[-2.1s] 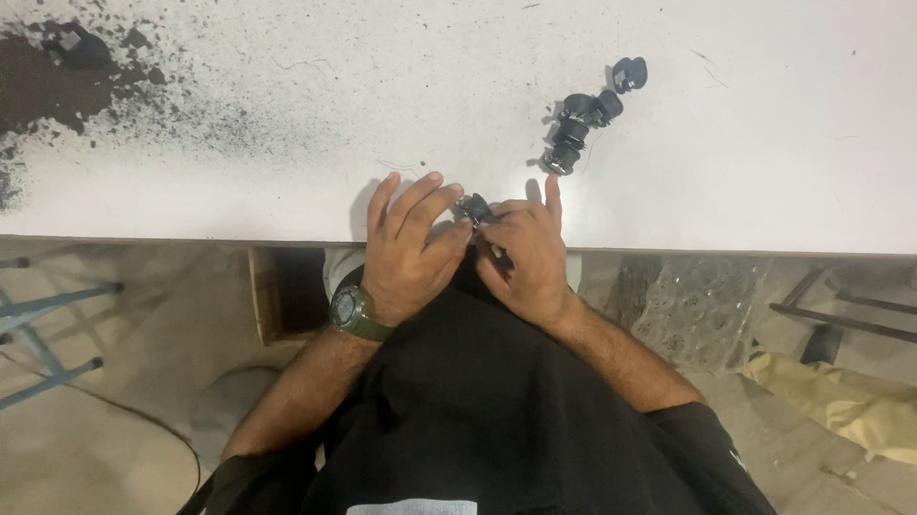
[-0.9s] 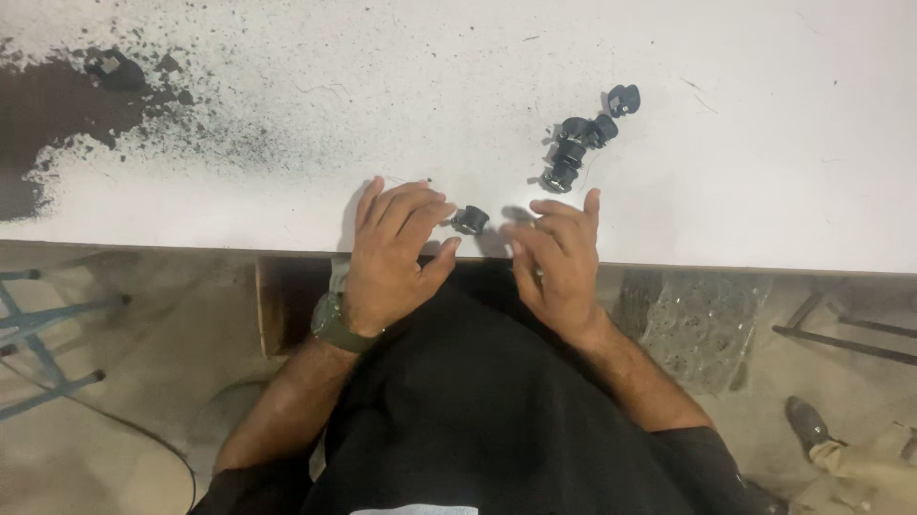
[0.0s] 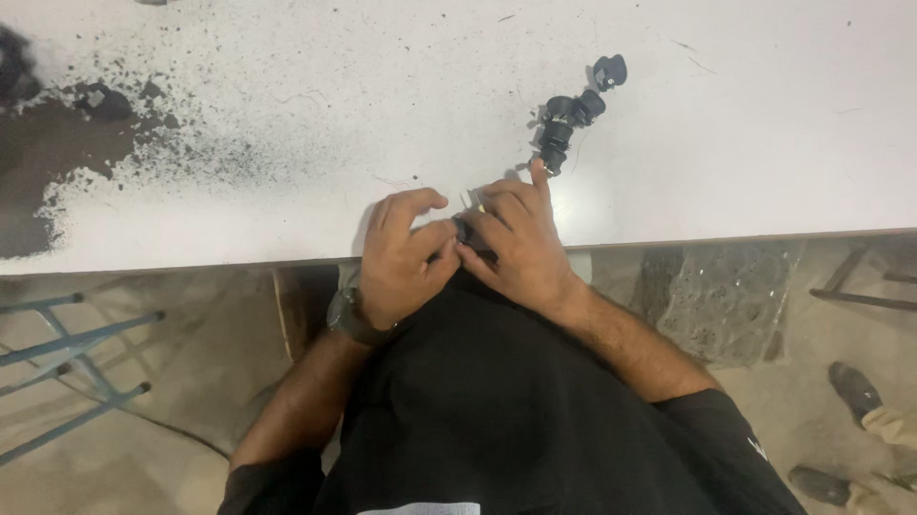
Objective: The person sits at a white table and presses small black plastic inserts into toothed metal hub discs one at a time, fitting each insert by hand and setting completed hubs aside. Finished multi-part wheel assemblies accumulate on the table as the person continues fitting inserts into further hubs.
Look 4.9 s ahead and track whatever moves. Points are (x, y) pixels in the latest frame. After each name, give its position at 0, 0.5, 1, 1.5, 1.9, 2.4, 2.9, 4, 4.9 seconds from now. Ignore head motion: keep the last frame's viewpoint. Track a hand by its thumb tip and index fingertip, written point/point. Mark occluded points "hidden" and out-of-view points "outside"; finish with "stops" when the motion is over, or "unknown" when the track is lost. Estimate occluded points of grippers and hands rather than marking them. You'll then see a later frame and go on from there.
small blade with taped grip: (477, 205) (488, 232) (469, 245) (714, 167) (674, 177) (701, 157) (479, 152) (532, 179) (457, 200)
small black plastic bobbin: (463, 230) (460, 230) (463, 233) (558, 190) hidden hidden hidden hidden hidden
bunch of black plastic bobbins: (570, 113) (570, 113) (570, 113) (570, 113) (647, 80) outside stops
black plastic bobbin with metal core: (103, 104) (103, 104) (103, 104) (103, 104) (103, 104) (103, 104) (117, 94) outside outside
stack of toothed hub discs: hidden outside outside outside outside outside outside outside (182, 126)
toothed hub disc: hidden hidden hidden hidden hidden outside outside outside (372, 155)
toothed hub disc: hidden hidden hidden hidden hidden outside outside outside (369, 170)
left hand: (449, 238)/(450, 230) (435, 236)/(434, 230) (443, 244)/(438, 242) (549, 231)/(560, 149) (660, 109)/(675, 66) (598, 125)/(613, 43) (145, 83)/(99, 70) outside (422, 191)/(358, 100)
right hand: (462, 248)/(466, 216) (477, 255)/(476, 237) (473, 259)/(473, 251) (686, 180)/(734, 167) (663, 191)/(709, 169) (691, 164)/(694, 163) (486, 162)/(492, 155) (535, 190)/(533, 189) (468, 210)/(462, 205)

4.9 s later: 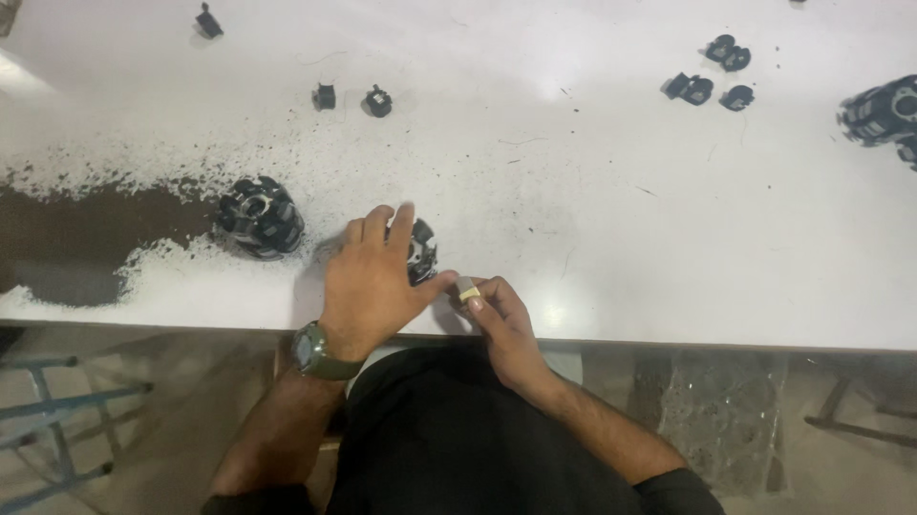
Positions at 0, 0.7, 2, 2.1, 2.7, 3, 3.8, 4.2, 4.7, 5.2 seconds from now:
small blade with taped grip: (467, 290) (604, 264) (524, 328) (520, 325) (519, 325) (522, 322) (526, 323) (524, 317) (521, 310) (523, 324)
toothed hub disc: (405, 249) (477, 303) (493, 306) (492, 305) (493, 302) (491, 303) (488, 305) (490, 304) (495, 302) (499, 307)
toothed hub disc: (401, 260) (358, 263) stops
left hand: (441, 280)/(401, 208) (494, 341)/(486, 259) (496, 313)/(490, 298) (492, 312)/(487, 300) (496, 315)/(494, 305) (493, 310)/(487, 306) (485, 310)/(480, 287) (491, 305)/(485, 284) stops
right hand: (476, 299)/(471, 295) (593, 282)/(607, 269) (519, 328)/(527, 313) (516, 327)/(523, 314) (513, 319)/(519, 307) (514, 322)/(520, 308) (517, 319)/(525, 309) (514, 312)/(523, 302) (514, 311)/(524, 300) (513, 318)/(519, 311)

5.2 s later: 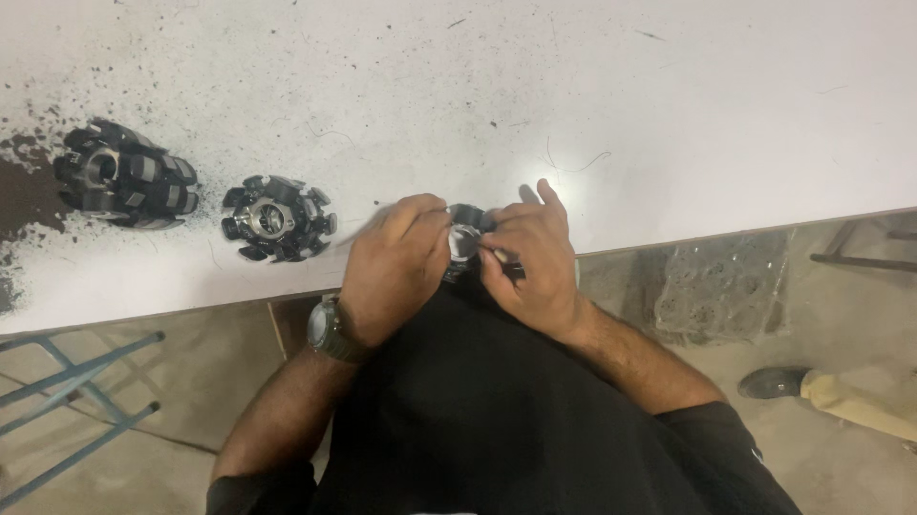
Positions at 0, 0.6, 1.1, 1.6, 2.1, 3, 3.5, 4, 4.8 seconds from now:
small blade with taped grip: (496, 253) (489, 259) (534, 208) (537, 232) (493, 250) (483, 259) (486, 257) (481, 259) (495, 247)
toothed hub disc: (460, 242) (455, 244) (503, 196) (608, 74) stops
toothed hub disc: (275, 217) (275, 217) (275, 217) (436, 249) (441, 245) stops
left hand: (447, 234)/(449, 216) (445, 252)/(441, 236) (387, 256)/(357, 204) (450, 287)/(456, 181) (430, 254)/(418, 247) (442, 248)/(438, 234) (448, 244)/(440, 235) (449, 243)/(444, 234) (438, 237)/(436, 213)
right hand: (484, 247)/(488, 239) (481, 256)/(482, 247) (521, 198)/(524, 191) (534, 235)/(548, 221) (484, 245)/(487, 234) (473, 254)/(473, 242) (476, 256)/(476, 239) (475, 252)/(470, 242) (479, 243)/(482, 231)

